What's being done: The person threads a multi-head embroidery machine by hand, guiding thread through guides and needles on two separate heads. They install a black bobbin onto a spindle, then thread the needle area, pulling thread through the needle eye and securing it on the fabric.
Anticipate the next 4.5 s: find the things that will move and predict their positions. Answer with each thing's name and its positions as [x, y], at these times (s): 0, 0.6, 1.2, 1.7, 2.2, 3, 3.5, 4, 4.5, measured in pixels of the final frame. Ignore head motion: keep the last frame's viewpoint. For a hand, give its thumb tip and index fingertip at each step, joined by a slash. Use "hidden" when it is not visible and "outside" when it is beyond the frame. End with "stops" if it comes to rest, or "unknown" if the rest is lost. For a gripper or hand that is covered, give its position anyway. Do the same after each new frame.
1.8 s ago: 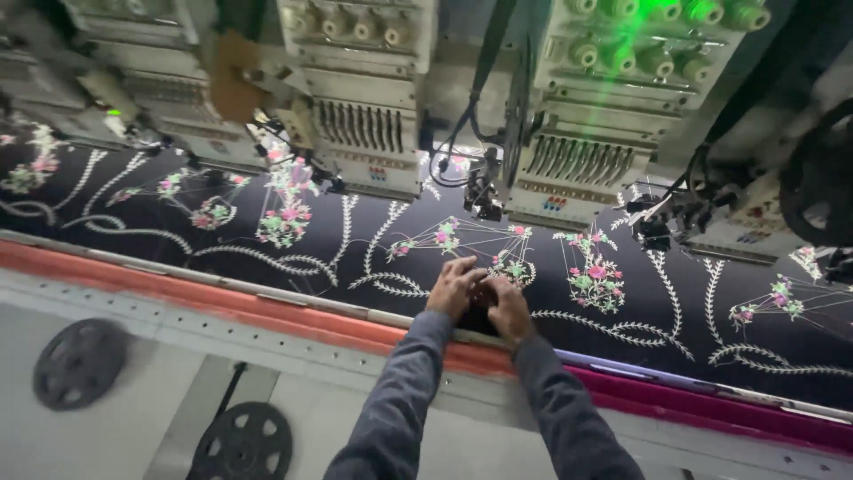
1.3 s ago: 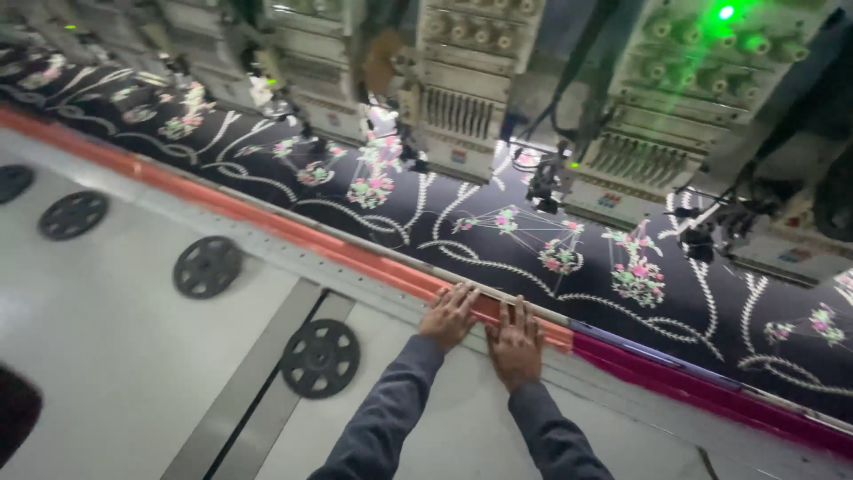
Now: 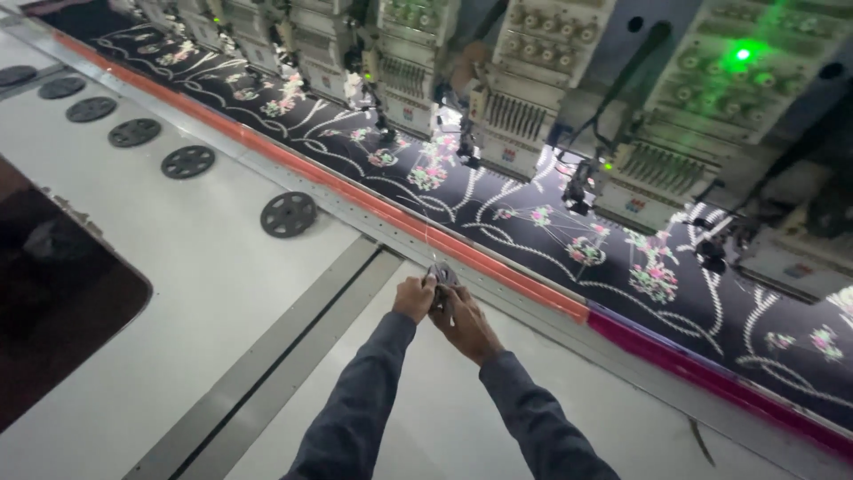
black spoked plastic reel: [441, 287] [544, 294] [569, 302] [573, 282] [556, 262] [538, 265] [574, 245] [523, 250] [472, 225]
left hand: [427, 275]/[428, 289] [500, 287]/[505, 259] [527, 293]/[525, 284] [501, 334]/[517, 326] [512, 309]/[512, 288] [489, 272]/[489, 273] [502, 346]/[512, 348] [506, 265]/[512, 250] [466, 232]/[464, 226]
right hand: [430, 312]/[432, 288] [587, 284]/[582, 264] [610, 279]/[601, 257] [607, 279]/[613, 260] [576, 282]/[580, 268] [574, 252]/[572, 242] [578, 254]/[574, 237] [538, 273]/[530, 256] [478, 230]/[494, 211]

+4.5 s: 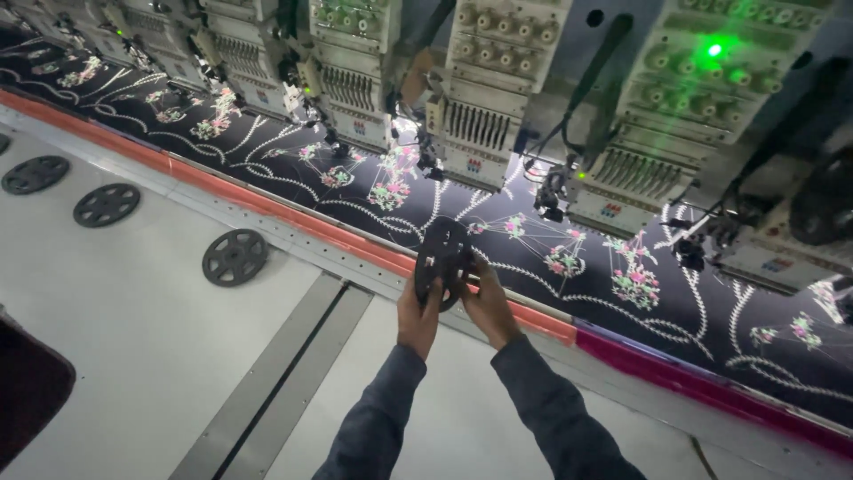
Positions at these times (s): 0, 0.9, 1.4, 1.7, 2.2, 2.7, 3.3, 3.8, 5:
black spoked plastic reel: [443, 264] [370, 78] [392, 50] [393, 49] [398, 45] [408, 47] [411, 52] [412, 72] [412, 72]
left hand: [437, 279]/[434, 269] [367, 86]/[373, 95] [388, 57]/[394, 61] [389, 62]/[395, 64] [390, 52]/[399, 48] [402, 62]/[400, 43] [402, 55]/[414, 57] [407, 130]/[423, 127] [420, 171]/[422, 168]
right hand: [451, 273]/[466, 247] [393, 42]/[406, 49] [402, 58]/[412, 60] [405, 59]/[411, 58] [408, 60]/[409, 57] [420, 39]/[423, 28] [433, 208]/[435, 198] [431, 226]/[437, 208] [413, 181]/[412, 182]

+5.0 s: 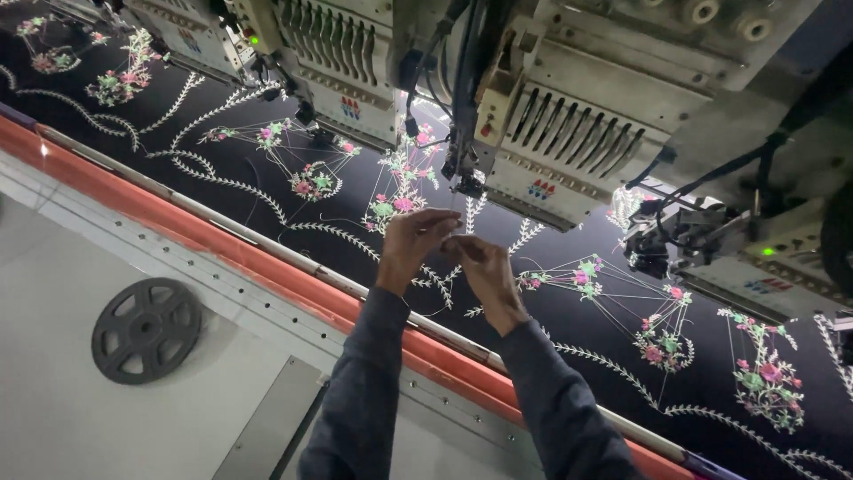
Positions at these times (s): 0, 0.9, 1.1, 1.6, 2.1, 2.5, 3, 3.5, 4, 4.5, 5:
left hand: [459, 224]/[462, 215] [444, 190]/[445, 182] [440, 185]/[445, 180] [439, 180]/[440, 179] [436, 166]/[436, 166] [442, 169]/[443, 169] stops
right hand: [444, 241]/[441, 237] [441, 202]/[439, 205] [443, 201]/[440, 203] [449, 202]/[446, 203] stops

